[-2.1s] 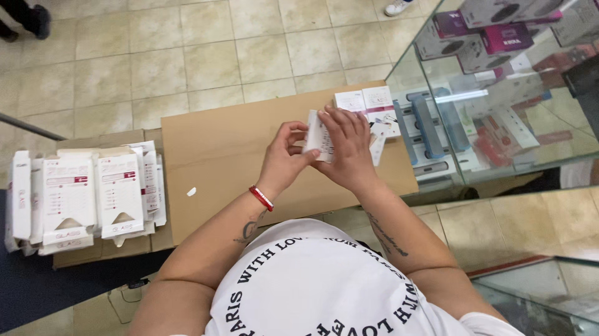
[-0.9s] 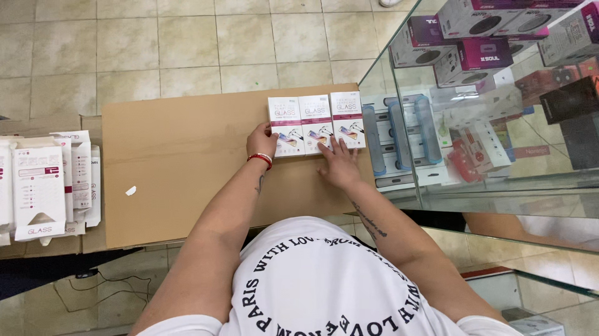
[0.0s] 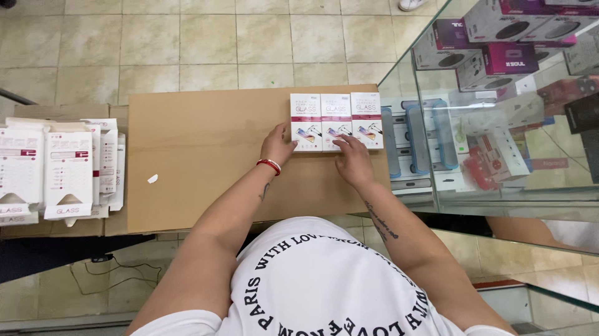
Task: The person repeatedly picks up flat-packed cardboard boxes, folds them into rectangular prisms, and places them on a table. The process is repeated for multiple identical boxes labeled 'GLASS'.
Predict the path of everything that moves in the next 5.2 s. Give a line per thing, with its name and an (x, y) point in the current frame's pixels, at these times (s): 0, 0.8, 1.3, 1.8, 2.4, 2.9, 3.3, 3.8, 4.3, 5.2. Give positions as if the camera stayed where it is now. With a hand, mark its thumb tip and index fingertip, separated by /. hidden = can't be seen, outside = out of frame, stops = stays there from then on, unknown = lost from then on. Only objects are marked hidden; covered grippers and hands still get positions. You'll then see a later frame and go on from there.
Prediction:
white GLASS box with magenta stripe: (69, 174) (69, 174) (69, 174) (74, 166) (89, 168) (106, 139) (151, 146) (199, 167) (214, 166) (232, 151)
left hand: (295, 143)/(286, 127) (120, 185)/(125, 187) (64, 193)/(38, 177) (74, 193)/(53, 175) (78, 192)/(63, 178) (97, 171)/(82, 146) (134, 140)/(103, 101) (199, 158)/(186, 121) (197, 136)/(186, 144) (233, 163)/(224, 134)
right hand: (336, 161)/(334, 144) (168, 169)/(163, 166) (120, 186)/(119, 166) (112, 178)/(117, 173) (122, 175)/(127, 172) (142, 161)/(146, 146) (190, 164)/(194, 142) (234, 158)/(236, 124) (243, 164)/(237, 148) (228, 168)/(233, 123)

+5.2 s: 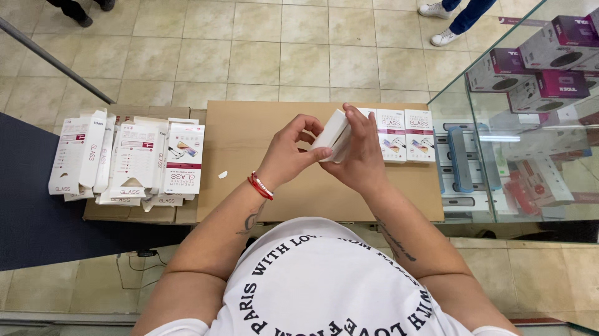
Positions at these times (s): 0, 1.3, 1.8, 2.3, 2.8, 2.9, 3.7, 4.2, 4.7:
white GLASS box with magenta stripe: (337, 136) (323, 145) (334, 102) (325, 104) (308, 128) (305, 129) (312, 140) stops
left hand: (328, 150)/(321, 126) (312, 139)/(304, 118) (299, 133)/(292, 107) (292, 136)/(286, 113) (289, 126)/(285, 99) (290, 127)/(294, 110) (305, 141)/(286, 91) (308, 139)/(300, 107) (305, 137)/(302, 116)
right hand: (316, 157)/(343, 112) (311, 167)/(315, 134) (318, 149)/(310, 113) (329, 117)/(366, 75) (318, 140)/(328, 121) (316, 142)/(324, 125) (299, 169)/(299, 118) (301, 166)/(303, 117) (301, 168)/(304, 130)

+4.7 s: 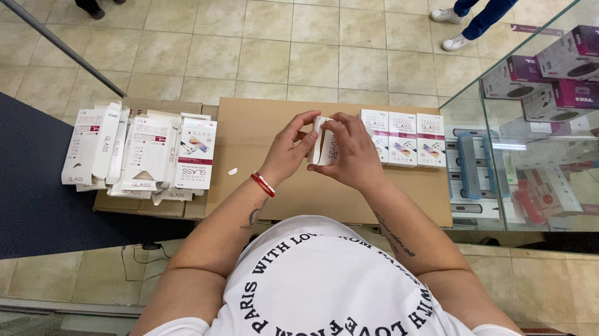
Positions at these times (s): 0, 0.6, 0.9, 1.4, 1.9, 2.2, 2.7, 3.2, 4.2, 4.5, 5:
white GLASS box with magenta stripe: (327, 142) (323, 146) (326, 143) (335, 140) (347, 141) (409, 146) (439, 141) stops
left hand: (321, 137)/(318, 116) (322, 145)/(316, 121) (323, 143)/(312, 128) (333, 153)/(327, 136) (318, 126)/(321, 116) (353, 144)/(354, 130) (366, 175)/(369, 157) (364, 173)/(371, 160) (248, 182)/(247, 179) (193, 184)/(184, 171) (186, 176)/(180, 161)
right hand: (314, 168)/(320, 129) (311, 171)/(317, 129) (313, 168)/(322, 131) (319, 161)/(335, 121) (354, 183)/(363, 153) (393, 180)/(410, 163) (420, 165)/(439, 159) (415, 163)/(434, 155) (279, 155)/(276, 151) (231, 167)/(232, 159) (221, 157)/(221, 155)

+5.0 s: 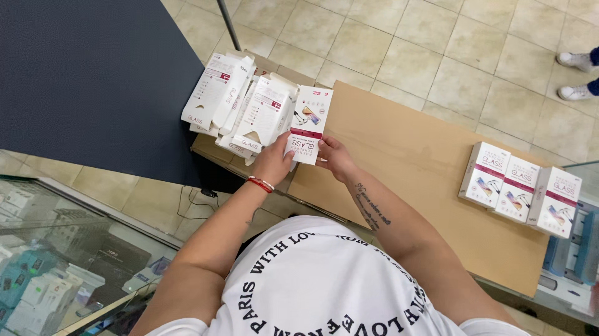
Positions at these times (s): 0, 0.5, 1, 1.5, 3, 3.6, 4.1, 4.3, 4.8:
white GLASS box marked 22: (309, 123) (348, 115) (406, 136) (464, 156) (476, 177) (483, 176) (477, 178) (481, 179) (496, 163)
left hand: (292, 152)/(288, 135) (324, 135)/(322, 115) (391, 134)/(399, 101) (446, 149)/(446, 135) (459, 167)/(457, 154) (447, 180)/(447, 162) (445, 178)/(438, 163) (443, 169)/(432, 163) (442, 165)/(435, 129)
right hand: (320, 142)/(318, 138) (360, 143)/(360, 129) (410, 166)/(431, 142) (461, 178)/(478, 167) (434, 190)/(466, 154) (442, 188)/(476, 154) (439, 189)/(475, 152) (436, 191)/(474, 152) (446, 182)/(451, 155)

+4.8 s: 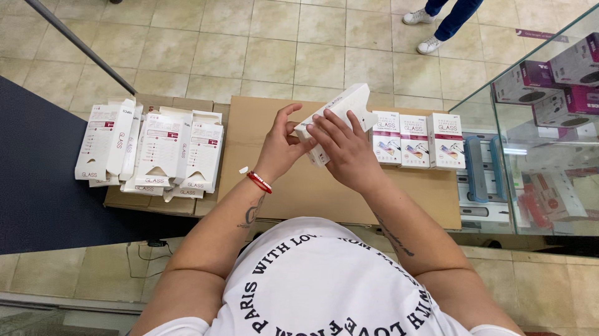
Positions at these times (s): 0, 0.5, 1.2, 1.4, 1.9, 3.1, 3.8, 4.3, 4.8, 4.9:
white GLASS box marked 22: (335, 121) (333, 101) (337, 112) (336, 118) (381, 125) (415, 137) stops
left hand: (313, 138)/(299, 109) (295, 129)/(293, 103) (340, 150)/(323, 92) (343, 141)/(331, 100) (361, 145)/(351, 124) (399, 153)/(391, 140) (321, 156)/(323, 156) (220, 180)/(220, 176) (180, 166)/(158, 146) (179, 167)/(159, 143)
right hand: (325, 153)/(305, 127) (347, 121)/(392, 82) (348, 130)/(359, 110) (342, 143)/(369, 100) (375, 167)/(395, 133) (433, 177)/(435, 157) (376, 140)/(375, 144) (257, 157)/(253, 150) (230, 167)/(233, 157) (231, 168)/(234, 157)

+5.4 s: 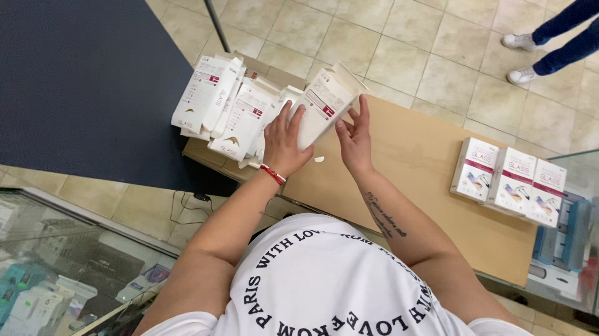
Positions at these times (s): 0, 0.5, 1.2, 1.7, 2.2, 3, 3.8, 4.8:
white GLASS box marked A04: (323, 107) (395, 139) (472, 169) (482, 171) (487, 169) (464, 126) (461, 159) (466, 162)
left hand: (307, 145)/(301, 106) (384, 162)/(388, 118) (465, 164)/(486, 151) (479, 168)/(491, 143) (481, 170)/(504, 151) (416, 124)/(400, 120) (459, 151)/(476, 136) (477, 167)/(488, 137)
right hand: (341, 124)/(358, 104) (418, 147)/(435, 128) (502, 177)/(526, 165) (533, 165)/(534, 162) (529, 169)/(526, 164) (497, 160)/(543, 144) (464, 182)/(489, 148) (433, 180)/(496, 142)

